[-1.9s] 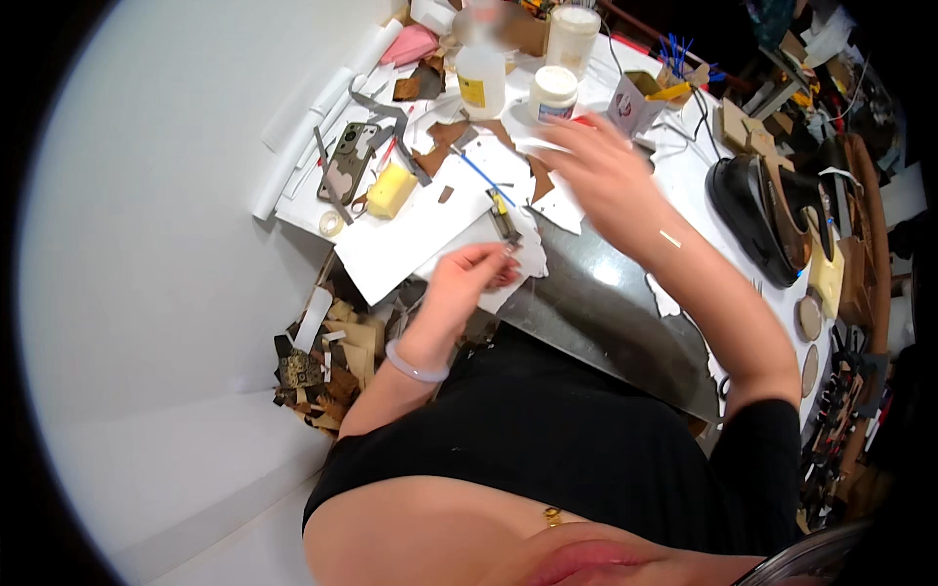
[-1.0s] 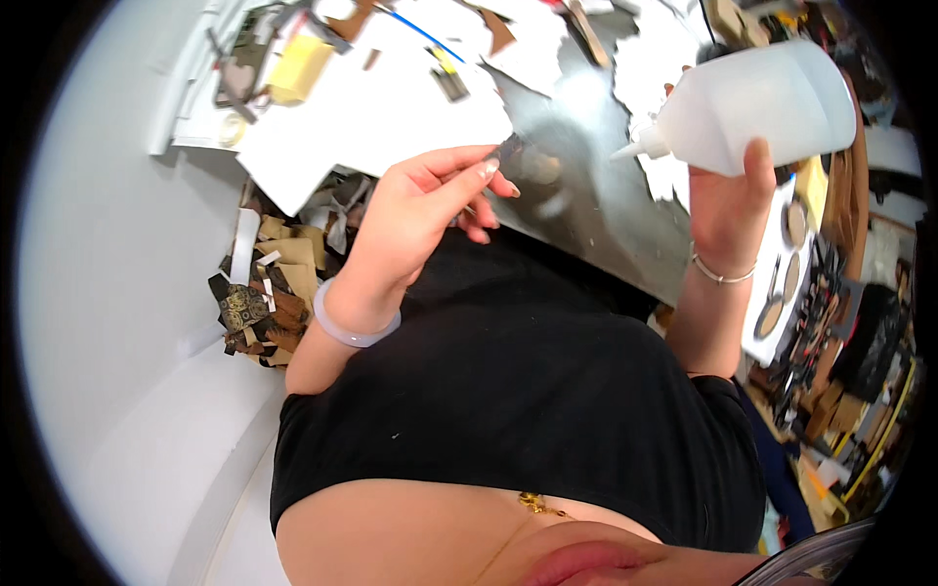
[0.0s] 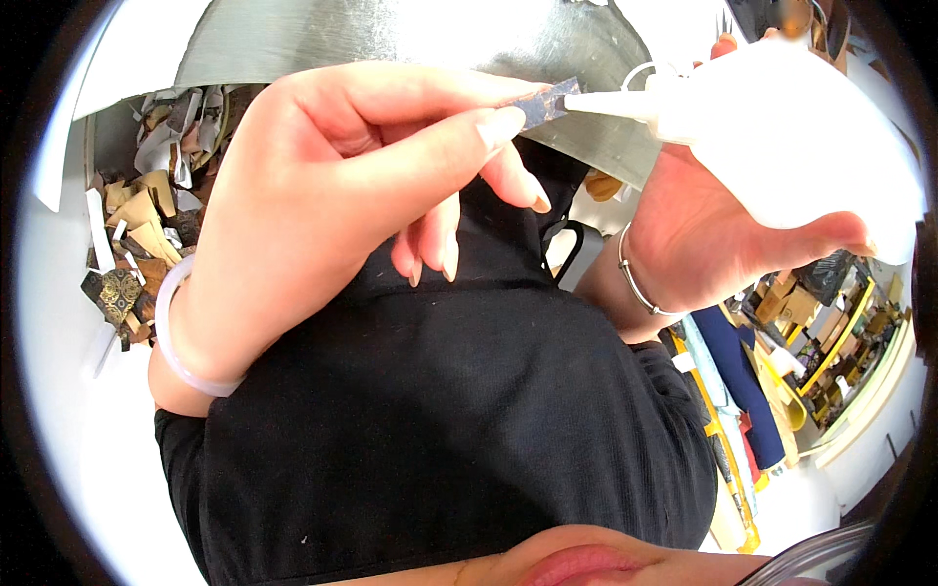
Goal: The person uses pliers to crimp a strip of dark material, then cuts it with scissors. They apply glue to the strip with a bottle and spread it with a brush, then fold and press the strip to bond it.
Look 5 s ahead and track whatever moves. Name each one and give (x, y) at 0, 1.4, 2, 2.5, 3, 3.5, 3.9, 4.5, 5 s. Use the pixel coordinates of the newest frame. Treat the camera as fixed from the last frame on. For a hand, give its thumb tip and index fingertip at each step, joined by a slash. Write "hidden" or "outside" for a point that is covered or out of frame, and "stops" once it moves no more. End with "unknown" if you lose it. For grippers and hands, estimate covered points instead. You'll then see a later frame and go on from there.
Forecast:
dark leather strip: (542, 105) (534, 117) (558, 161) (568, 180) (572, 182) (566, 184) (559, 177) (556, 160) (534, 112)
translucent glue squeeze bottle: (799, 139) (826, 225) (836, 244) (839, 272) (843, 276) (843, 282) (835, 290) (815, 318) (886, 233)
left hand: (480, 111)/(520, 105) (481, 134)/(529, 105) (490, 175)/(558, 145) (494, 192)/(573, 162) (492, 197)/(579, 165) (491, 194)/(571, 163) (492, 191)/(562, 156) (484, 175)/(550, 142) (455, 127)/(528, 98)
right hand: (849, 277)/(826, 95) (827, 415)/(895, 147) unknown

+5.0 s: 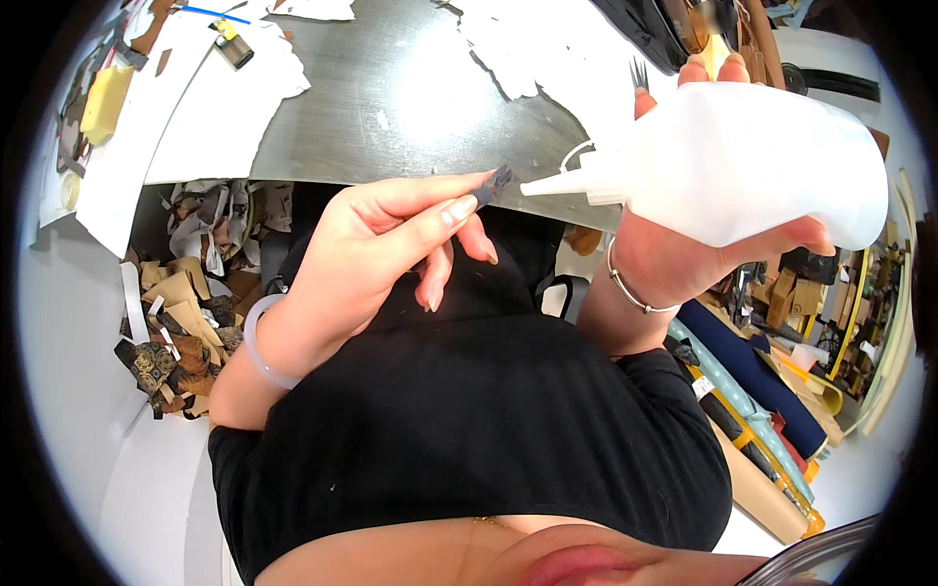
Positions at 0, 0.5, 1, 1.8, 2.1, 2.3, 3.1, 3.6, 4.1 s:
dark leather strip: (491, 188) (451, 182) (368, 150) (225, 140) (229, 144) (228, 137) (171, 144) (250, 160) (253, 167)
blue-handled paintbrush: (210, 13) (210, 13) (210, 13) (210, 13) outside outside (258, 79) (294, 99) (358, 33)
gray patterned rectangular scrap: hidden hidden outside outside outside (189, 13) (209, 112) (237, 100) (246, 106)
left hand: (451, 203)/(487, 180) (405, 200)/(446, 174) (333, 176)/(366, 147) (208, 174)/(237, 144) (210, 175)/(239, 145) (210, 170)/(236, 140) (161, 171)/(175, 131) (231, 183)/(252, 154) (233, 185)/(254, 157)
right hand: (809, 308)/(789, 106) (797, 346)/(774, 89) unknown

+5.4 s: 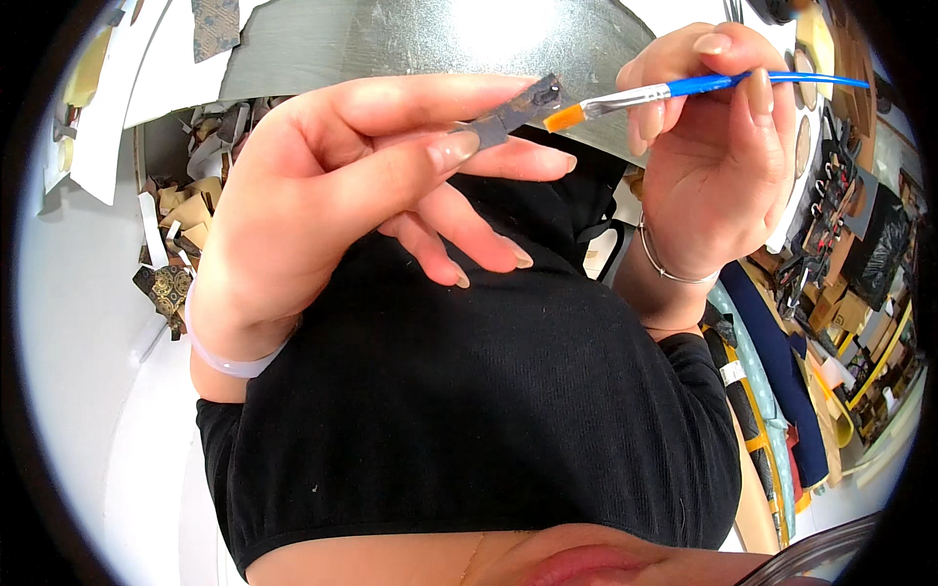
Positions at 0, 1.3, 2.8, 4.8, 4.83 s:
dark leather strip: (510, 114) (496, 131) (502, 136) stops
blue-handled paintbrush: (701, 85) (669, 48) (663, 58) (663, 75) (657, 65)
left hand: (438, 132)/(500, 87) (429, 137)/(496, 94) (435, 141)/(499, 101) (426, 147)/(494, 109) (425, 148)/(495, 109)
right hand: (775, 95)/(707, 35) (773, 61)/(697, 19) (778, 72)/(709, 35) (782, 82)/(709, 47) (770, 75)/(697, 39)

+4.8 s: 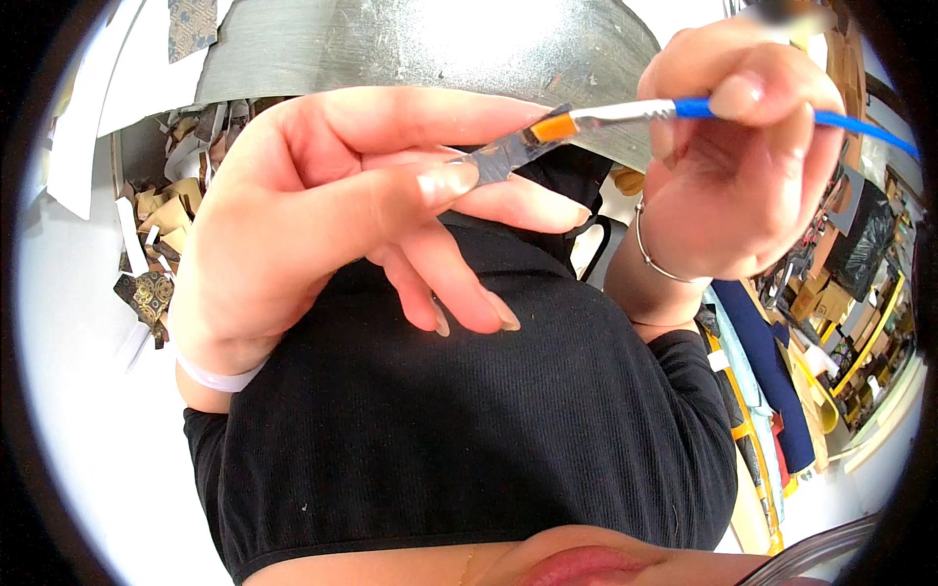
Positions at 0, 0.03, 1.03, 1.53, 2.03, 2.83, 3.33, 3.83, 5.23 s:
dark leather strip: (509, 152) (508, 152) (492, 140) (448, 120) (310, 82) (279, 127) (281, 94) (184, 131) (324, 59)
blue-handled paintbrush: (701, 108) (696, 96) (702, 119) (780, 88) (651, 300) (547, 250) (818, 147) hidden (227, 36)
left hand: (431, 161)/(500, 116) (431, 162)/(500, 116) (412, 163)/(488, 116) (368, 146)/(449, 88) (249, 151)/(316, 23) (212, 214)/(291, 61) (211, 173)/(303, 27) (164, 170)/(186, 104) (274, 109)/outside
right hand: (806, 119)/(743, 79) (796, 111)/(732, 69) (819, 127)/(745, 94) (878, 143)/(786, 43) (650, 395)/(725, 330) (488, 286)/(458, 327) unknown

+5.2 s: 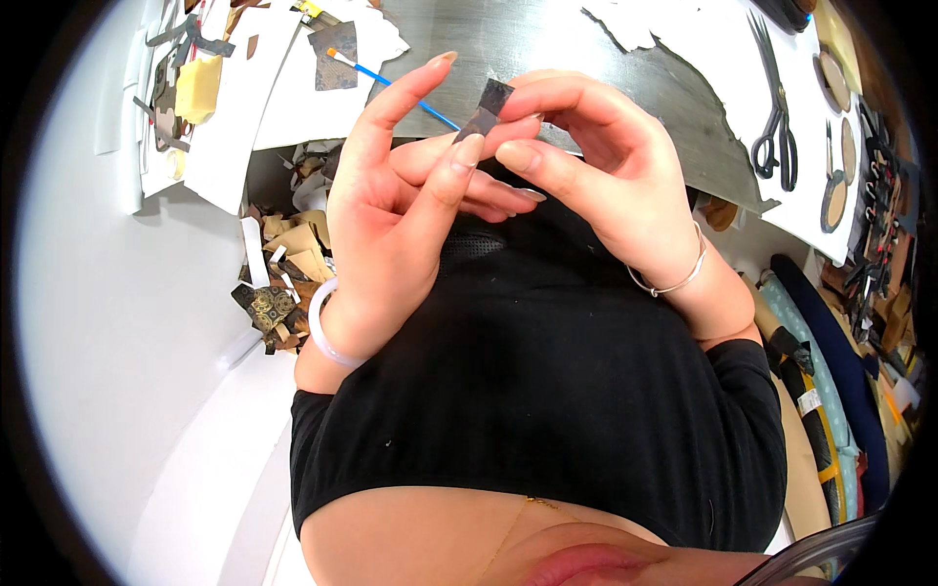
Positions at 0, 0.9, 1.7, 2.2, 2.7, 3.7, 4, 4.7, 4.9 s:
dark leather strip: (485, 113) (485, 129) (486, 110) (487, 107) (512, 114) (520, 133) (530, 121) (522, 120) (536, 123)
left hand: (463, 138)/(432, 62) (474, 150)/(392, 59) (455, 145)/(416, 74) (457, 137)/(413, 73) (487, 145)/(438, 73) (500, 153)/(446, 67) (504, 152)/(455, 62) (493, 148)/(458, 74) (514, 155)/(473, 73)
right hand: (515, 155)/(503, 109) (514, 152)/(496, 128) (501, 137)/(488, 112) (530, 122)/(511, 78) (547, 99)/(532, 77) (560, 123)/(553, 16) (594, 64)/outside (843, 111)/(819, 86) (766, 74)/(755, 41)

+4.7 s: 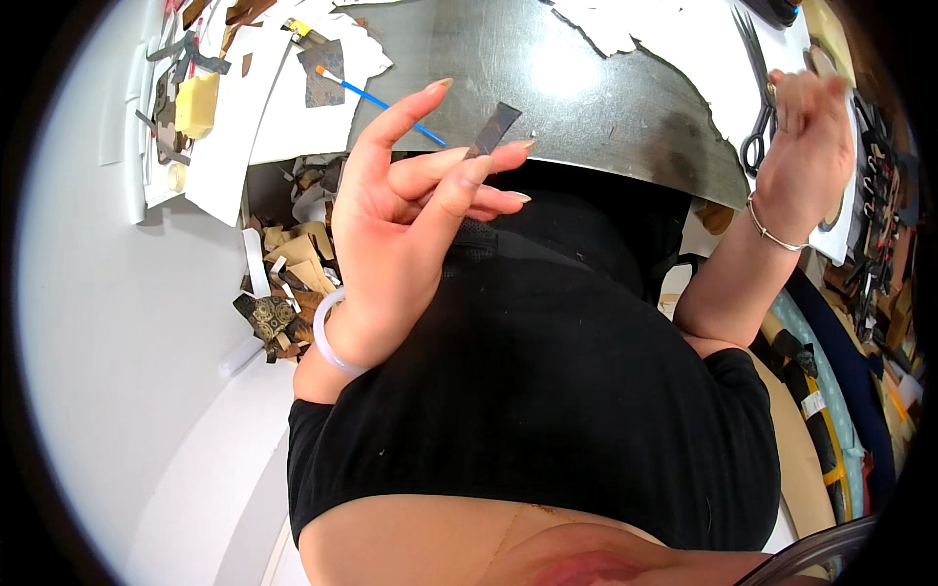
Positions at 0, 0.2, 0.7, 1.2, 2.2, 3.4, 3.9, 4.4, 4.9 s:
dark leather strip: (494, 130) (507, 133) (502, 135) (493, 138) (489, 143) (485, 131) (516, 130) (520, 123) (522, 110)
left hand: (464, 159)/(433, 88) (484, 165)/(446, 87) (479, 181)/(426, 90) (470, 179)/(411, 87) (475, 168)/(433, 97) (463, 156)/(439, 101) (491, 158)/(465, 94) (491, 150)/(510, 147) (484, 150)/(509, 154)
right hand: (828, 101)/(801, 76) (744, 68)/(732, 35) (512, 154)/(503, 132) (510, 141)/(499, 126) (510, 123)/(495, 115) (684, 30)/(631, 50) (561, 114)/(541, 101) (548, 92)/(534, 91) (551, 76)/(536, 81)

